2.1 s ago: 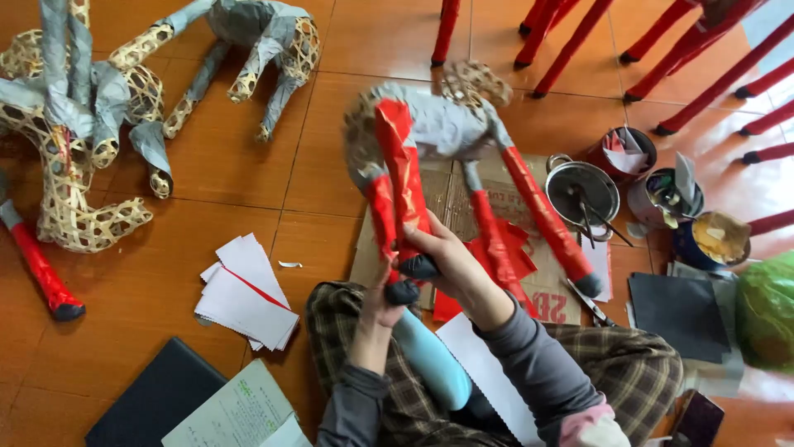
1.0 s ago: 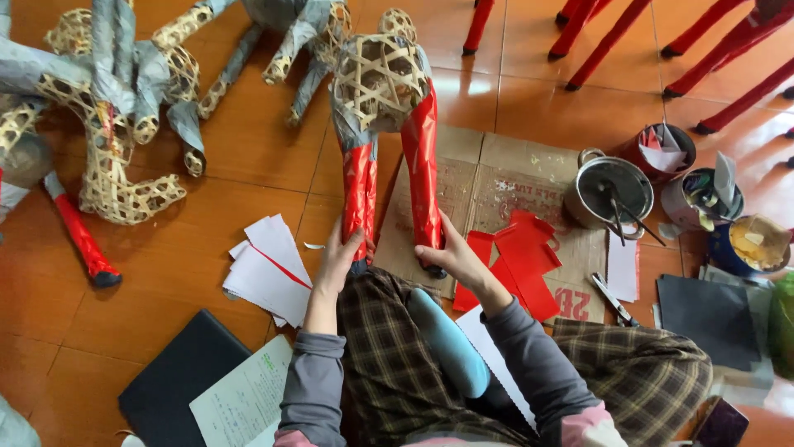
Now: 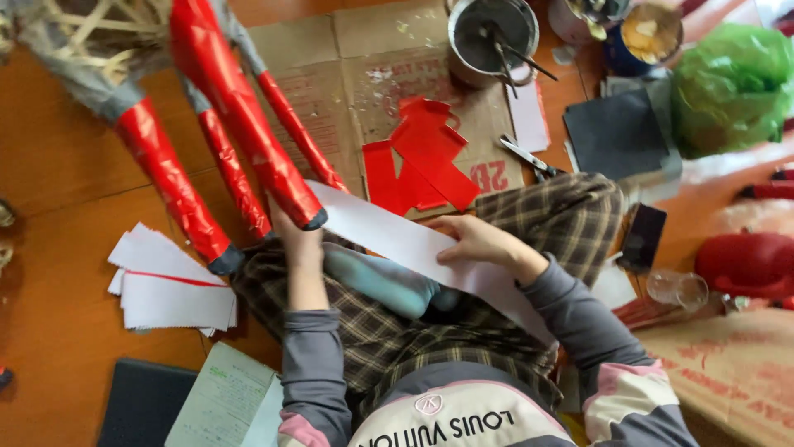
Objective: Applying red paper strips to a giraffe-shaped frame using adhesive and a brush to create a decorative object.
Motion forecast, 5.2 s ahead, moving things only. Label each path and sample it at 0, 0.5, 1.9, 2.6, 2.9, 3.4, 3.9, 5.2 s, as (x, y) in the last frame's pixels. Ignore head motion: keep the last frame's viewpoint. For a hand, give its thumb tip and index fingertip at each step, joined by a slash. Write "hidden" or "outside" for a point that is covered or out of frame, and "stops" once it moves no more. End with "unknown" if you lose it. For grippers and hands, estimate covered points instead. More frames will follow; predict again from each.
red paper strip with white back: (416, 246) (412, 241) (468, 251) (391, 157) (373, 120) (352, 114) (353, 132) (367, 152)
thin glue brush: (506, 68) (506, 68) (506, 68) (506, 68) (499, 46) (456, 69) (429, 106) (420, 215)
left hand: (330, 211)/(308, 188) (280, 207)/(247, 195) (443, 235)/(457, 239) (398, 176)/(380, 159) (366, 158)/(359, 142) (357, 151)/(351, 140) (351, 157)/(333, 129) (388, 193)/(390, 194)
right hand: (437, 261)/(423, 227) (482, 247)/(479, 248) (496, 196)/(480, 206) (389, 46)/(399, 32) (502, 74)/(503, 69) (462, 109)/(457, 104) (444, 112)/(436, 107) (461, 248)/(444, 233)

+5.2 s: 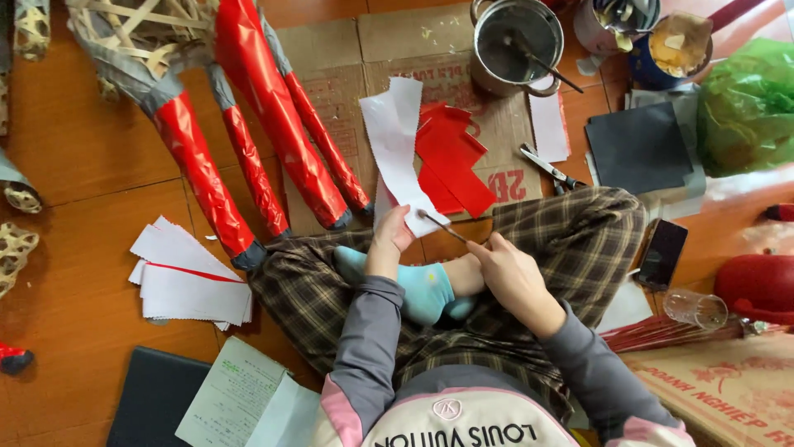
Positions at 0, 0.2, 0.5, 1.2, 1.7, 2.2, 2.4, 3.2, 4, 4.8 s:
bamboo giraffe frame with red legs: (205, 75) (205, 75) (205, 75) (205, 75) (205, 75) (205, 75) (205, 75) (205, 75) (215, 90) (300, 117)
red paper strip with white back: (395, 161) (397, 161) (397, 160) (398, 170) (396, 166) (396, 167) (396, 167) (396, 159) (489, 184) (366, 157)
thin glue brush: (447, 228) (456, 245) (452, 255) (397, 133) (395, 114) (406, 142) (408, 121) (514, 87) stops
left hand: (412, 202)/(412, 203) (406, 194)/(408, 190) (405, 187)/(396, 190) (410, 197)/(399, 202) (410, 200)/(406, 204) (406, 201)/(397, 206) (409, 203)/(398, 206) (412, 182)/(404, 172) (323, 238)/(315, 207) (325, 198)/(314, 175)
right hand: (485, 263)/(469, 246) (490, 282)/(480, 267) (483, 283)/(470, 269) (417, 163)/(410, 147) (413, 152)/(410, 128) (447, 152)/(430, 145) (442, 139)/(427, 127) (496, 143)/(464, 155) (514, 196)/(509, 180) (371, 169)/(364, 155)

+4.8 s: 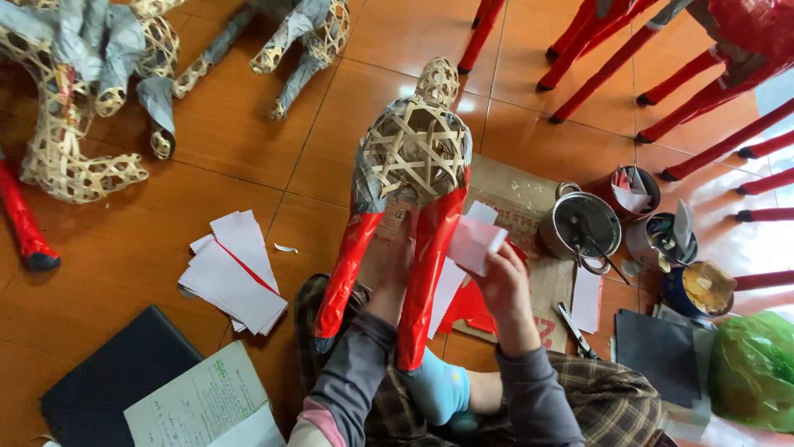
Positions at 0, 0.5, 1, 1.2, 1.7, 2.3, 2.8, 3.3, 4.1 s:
red paper strip with white back: (474, 242) (477, 233) (434, 221) (422, 216) (414, 211) (413, 216) (433, 210) (440, 196) (445, 202)
left hand: (416, 258)/(413, 237) (411, 213)/(417, 217) (420, 217)/(436, 225) (416, 216)/(433, 221) (411, 206)/(411, 203) (408, 213)/(414, 207) (463, 221)/(458, 217) (460, 226)/(478, 199) (461, 246)/(469, 214)
right hand: (488, 251)/(484, 240) (488, 234)/(489, 235) (441, 220)/(447, 228) (434, 217)/(436, 224) (435, 252)/(420, 219) (424, 243)/(425, 222) (479, 235)/(474, 207) (477, 191)/(468, 193) (478, 187)/(476, 166)

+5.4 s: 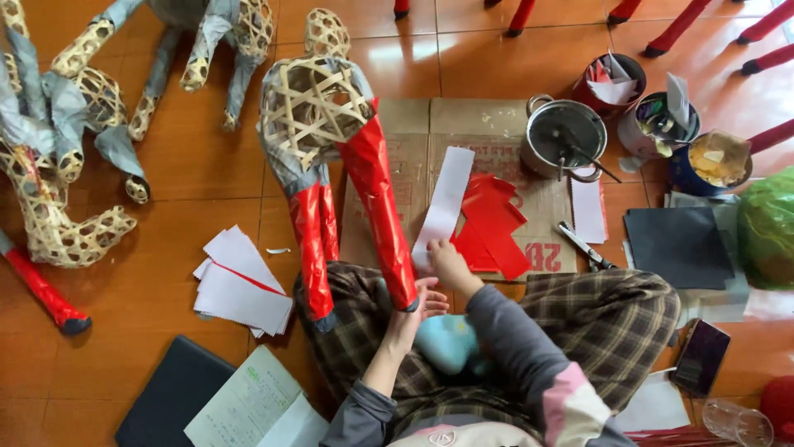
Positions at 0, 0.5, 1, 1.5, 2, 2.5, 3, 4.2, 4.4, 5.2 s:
red paper strip with white back: (443, 209) (453, 204) (442, 209) (445, 210) (439, 216) (436, 214) (443, 211) (455, 232) (457, 233) (461, 251)
thin glue brush: (562, 159) (562, 159) (572, 152) (543, 168) (445, 184) (441, 223) (466, 292) (455, 188) (463, 191) (529, 136)
left hand: (421, 285)/(433, 279) (444, 232)/(449, 235) (441, 244)/(433, 241) (443, 245)/(435, 246) (448, 266)/(441, 254) (448, 267)/(442, 265) (443, 254)/(439, 255) (466, 266)/(460, 265) (466, 266)/(459, 264) (463, 280)/(471, 276)
right hand: (425, 262)/(427, 248) (448, 254)/(449, 248) (567, 175)/(569, 173) (544, 190)/(538, 189) (471, 205)/(459, 196) (473, 258)/(460, 236) (495, 326)/(484, 312) (472, 215)/(464, 199) (480, 216)/(473, 202) (435, 182)/(422, 176)

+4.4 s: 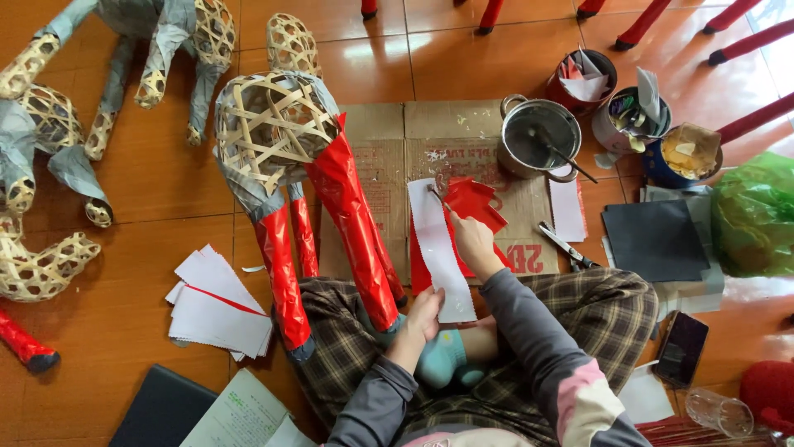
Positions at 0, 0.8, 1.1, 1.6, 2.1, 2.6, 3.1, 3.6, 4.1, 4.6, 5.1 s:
red paper strip with white back: (437, 251) (444, 269) (441, 260) (446, 260) (483, 260) (319, 365) (336, 394) (313, 242) (273, 216) (308, 195) (330, 194)
thin glue brush: (442, 202) (506, 144) stops
left hand: (449, 284)/(441, 279) (447, 296)/(455, 290) (446, 295)/(452, 289) (458, 292)/(455, 287) (483, 280)/(472, 265) (237, 375)/(239, 326) (289, 388)/(267, 374) (269, 248)/(260, 247) (188, 232)/(194, 233) (282, 209)/(271, 215) (282, 183)/(284, 181)
right hand: (461, 228)/(452, 214) (413, 194)/(399, 188) (439, 178)/(430, 166) (679, 284)/(680, 285) (571, 306)/(568, 276) (445, 399)/(442, 388) (396, 375)/(403, 380) (343, 209)/(349, 217) (356, 170)/(361, 176) (358, 166)/(364, 173) (371, 171)/(375, 179)

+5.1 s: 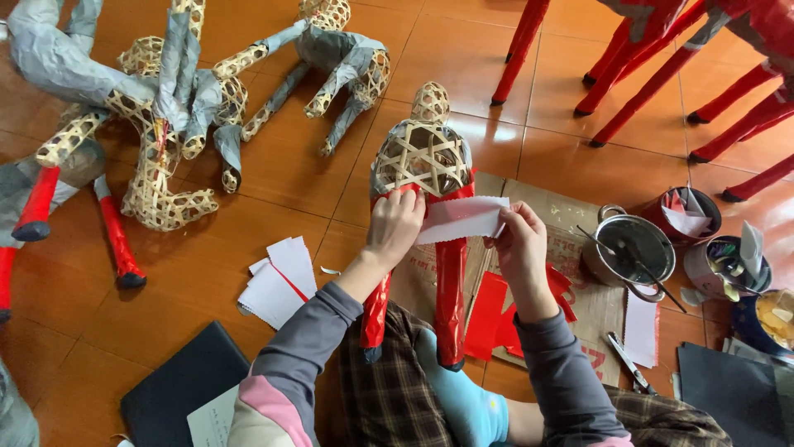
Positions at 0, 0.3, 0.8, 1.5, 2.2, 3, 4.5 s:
red paper strip with white back: (457, 219) (452, 207) (400, 183) (397, 194) (398, 192) (395, 193) (385, 196)
left hand: (418, 198)/(420, 197) (415, 210)/(417, 208) (390, 190)/(391, 180) (386, 173)/(392, 168) (379, 175)/(392, 168) (371, 175)/(385, 159) (385, 318)/(372, 279)
right hand: (502, 211)/(502, 218) (478, 191)/(481, 200) (415, 166)/(406, 175) (418, 205)/(430, 161) (416, 198)/(424, 156) (409, 193)/(424, 166) (451, 262)/(453, 240)

